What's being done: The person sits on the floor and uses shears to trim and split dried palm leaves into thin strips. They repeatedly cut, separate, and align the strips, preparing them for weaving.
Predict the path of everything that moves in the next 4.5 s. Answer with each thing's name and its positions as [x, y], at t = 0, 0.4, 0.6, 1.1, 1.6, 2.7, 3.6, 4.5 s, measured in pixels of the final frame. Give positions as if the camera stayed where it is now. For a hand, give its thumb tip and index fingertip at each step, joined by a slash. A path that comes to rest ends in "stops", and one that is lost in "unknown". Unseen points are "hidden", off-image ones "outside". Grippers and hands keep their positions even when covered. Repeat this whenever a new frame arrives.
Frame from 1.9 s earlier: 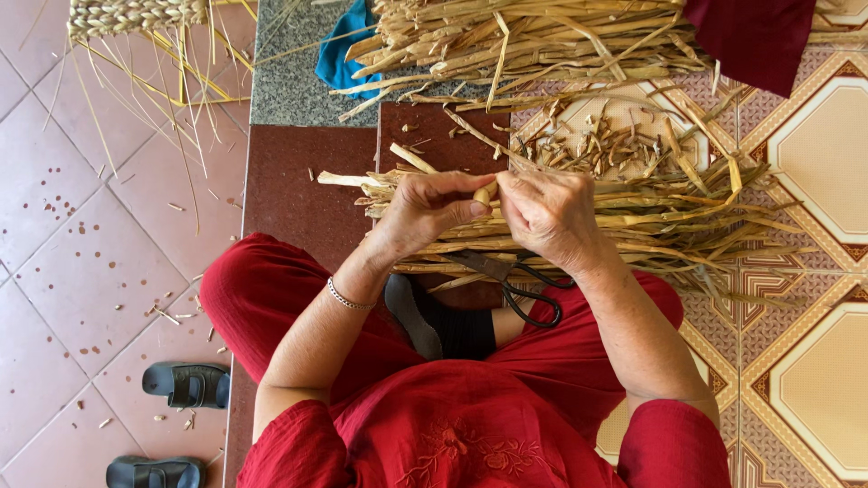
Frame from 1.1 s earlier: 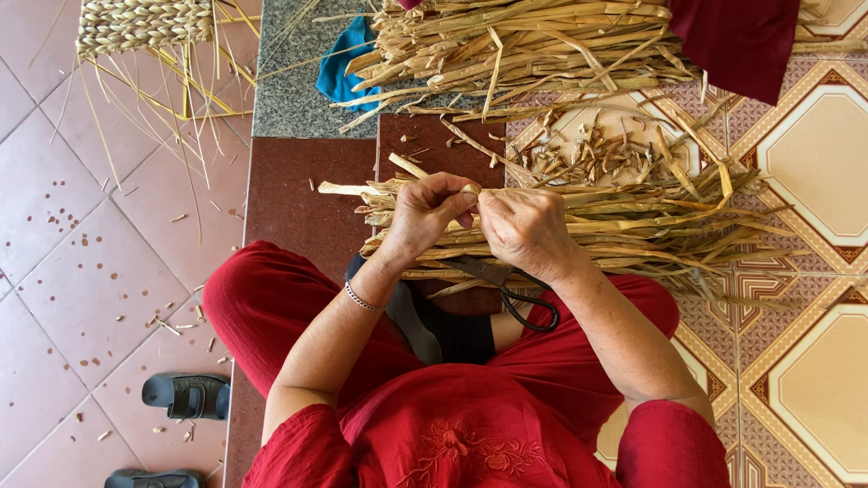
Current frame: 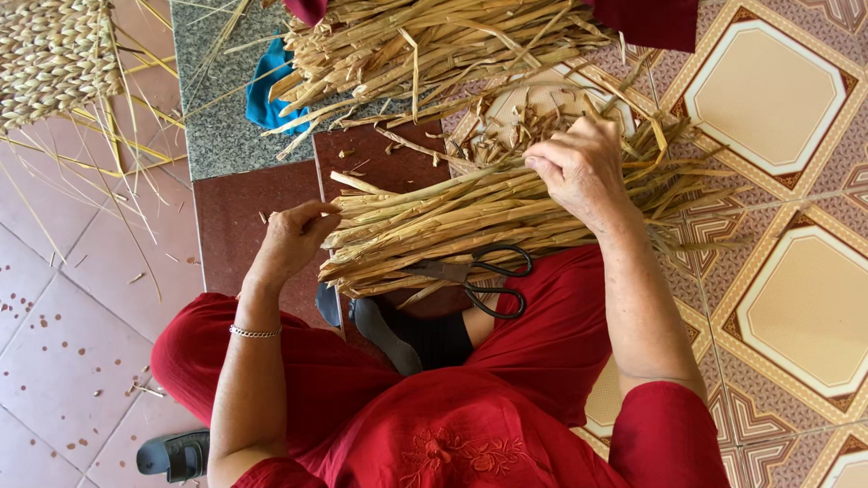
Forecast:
black metal shears: [465, 275] [465, 275] [473, 278] [493, 289] [481, 347] [602, 187] [477, 296] [441, 312]
thin greenish-tan dried leaf strip: [441, 186] [460, 163] [458, 165] [459, 152] [463, 153] [492, 186] [443, 201] hidden
straight narrow orange-tan leaf stalk: hidden hidden hidden [509, 258] [477, 285] [454, 289] stops
left hand: [337, 223]/[339, 212] [365, 217]/[367, 210] [364, 217]/[368, 212] [361, 218]/[366, 213] [367, 220]/[370, 215] [383, 231]/[387, 222] [362, 220]/[363, 207] [371, 215]/[368, 207]
right hand: [526, 158]/[529, 158] [488, 274]/[495, 259] [482, 301]/[482, 267] [513, 311]/[499, 270] [508, 381]/[484, 337] [600, 201]/[566, 193] [498, 332]/[486, 289] [463, 218]/[461, 199]

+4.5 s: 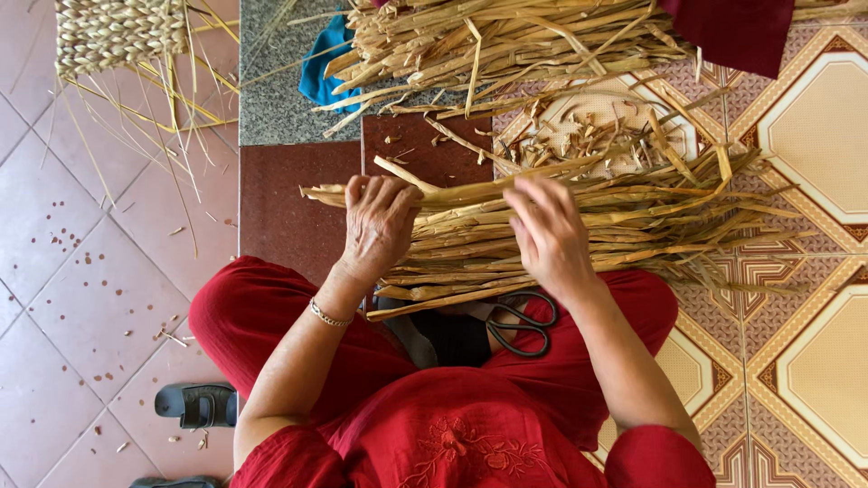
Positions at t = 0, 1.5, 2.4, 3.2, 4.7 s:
long tan dried leaf strip: [481, 191] [489, 215] [473, 207] [488, 227] [470, 228]
left hand: [420, 202]/[418, 194] [445, 243]/[455, 252] [443, 214]/[442, 212] [476, 251]/[478, 201] [428, 220]/[431, 210]
right hand: [511, 218]/[512, 199] [506, 200]/[507, 203] [492, 221]/[491, 206] [501, 214]/[496, 209] [486, 240]/[487, 233]

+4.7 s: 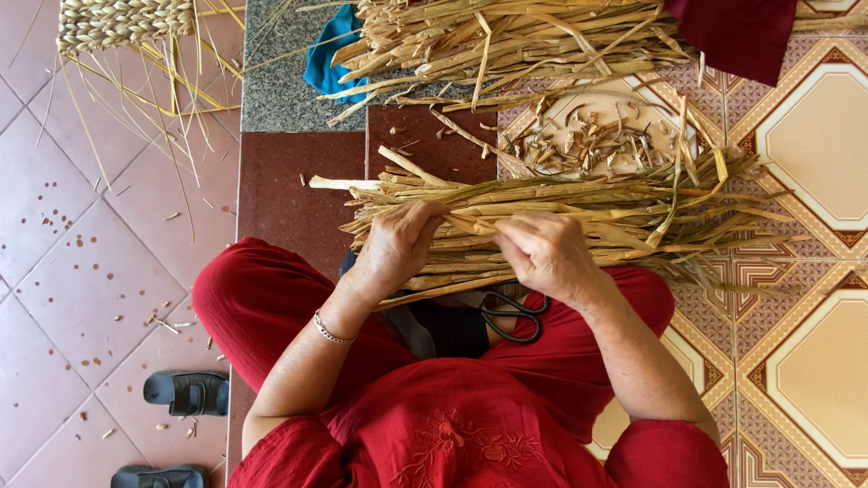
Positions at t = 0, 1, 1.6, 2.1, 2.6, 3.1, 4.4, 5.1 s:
long tan dried leaf strip: [481, 226] [494, 227] [491, 238] [494, 236] [477, 216] [525, 207] [496, 216] [501, 218]
left hand: [440, 217]/[444, 207] [470, 237]/[472, 239] [490, 260]/[486, 212] [493, 248]/[488, 228] [473, 216]/[473, 212] [404, 208]/[399, 159] [459, 205]/[463, 194] [478, 221]/[473, 205]
right hand: [495, 239]/[497, 233] [516, 214]/[509, 212] [505, 228]/[507, 236] [507, 232]/[500, 228] [485, 215]/[480, 212] [546, 222]/[542, 198] [517, 231]/[518, 223] [519, 226]/[520, 216]

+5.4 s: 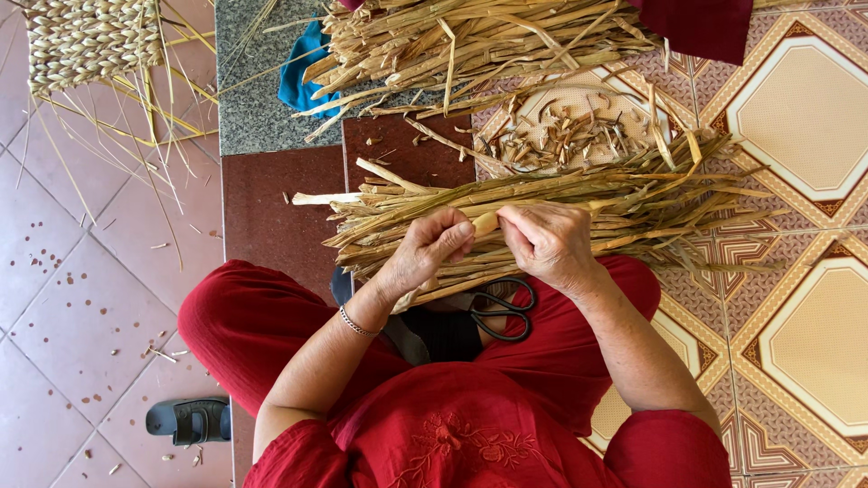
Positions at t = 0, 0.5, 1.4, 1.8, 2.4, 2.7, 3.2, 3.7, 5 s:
long tan dried leaf strip: [488, 221] [483, 206] [487, 207] [496, 188] [495, 169] [501, 145] stops
left hand: [471, 229]/[471, 239] [457, 221]/[463, 212] [485, 217]/[483, 195] [458, 194]/[458, 184] [428, 205]/[419, 193] [414, 189]/[422, 180] [437, 200]/[430, 178] [423, 203]/[420, 186] [414, 191]/[415, 180]
right hand: [510, 214]/[501, 211] [505, 208]/[502, 202] [498, 199]/[496, 199] [529, 188]/[544, 187] [512, 209]/[514, 202] [504, 218]/[505, 216] [501, 199]/[502, 194] [503, 198]/[507, 180] [496, 205]/[490, 203]

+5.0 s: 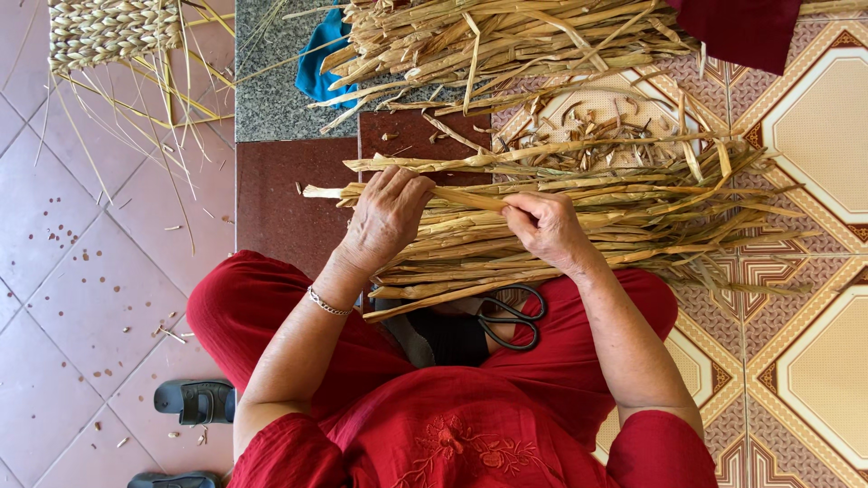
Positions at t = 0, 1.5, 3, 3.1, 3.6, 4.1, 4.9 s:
golden dried leaf strip: [475, 201] [474, 210] [485, 212] [491, 204] [485, 202] [489, 214] [486, 184]
left hand: [426, 193]/[427, 182] [453, 209]/[446, 189] [484, 211]/[481, 204] [480, 216]/[476, 192] [456, 225]/[469, 189] [448, 214]/[453, 200] [359, 174]/[365, 164]
right hand: [508, 212]/[502, 209] [493, 223]/[490, 214] [491, 208]/[490, 208] [506, 201]/[504, 205] [503, 225]/[496, 196] [520, 219]/[515, 215] [542, 211]/[544, 188]

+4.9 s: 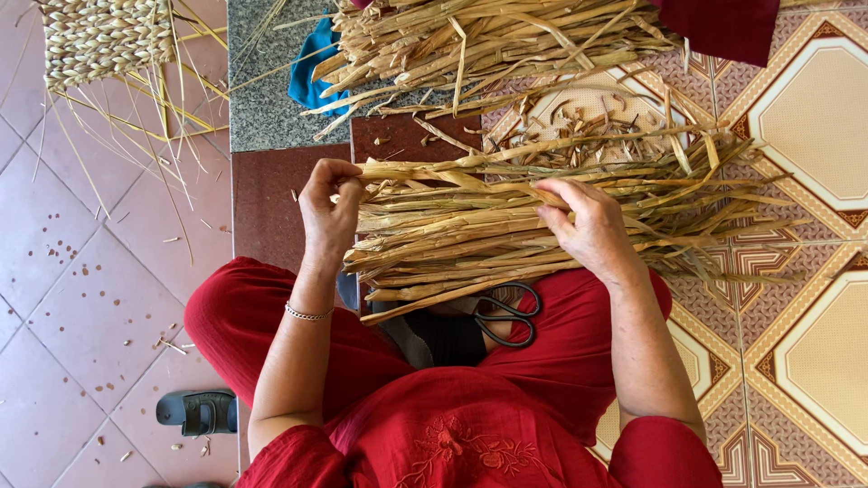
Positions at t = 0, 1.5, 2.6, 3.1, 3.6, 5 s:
golden dried leaf strip: [481, 184] [501, 209] [503, 232] [500, 217] [506, 156] [506, 154]
left hand: [356, 178]/[361, 168] [484, 222]/[482, 219] [498, 242]/[496, 223] [494, 213]/[495, 207] [419, 178]/[423, 174] [434, 220]/[430, 198]
right hand: [538, 210]/[539, 187] [516, 217]/[513, 207] [510, 225]/[507, 220] [507, 214]/[504, 212] [588, 140]/[590, 148] [514, 221]/[509, 199]

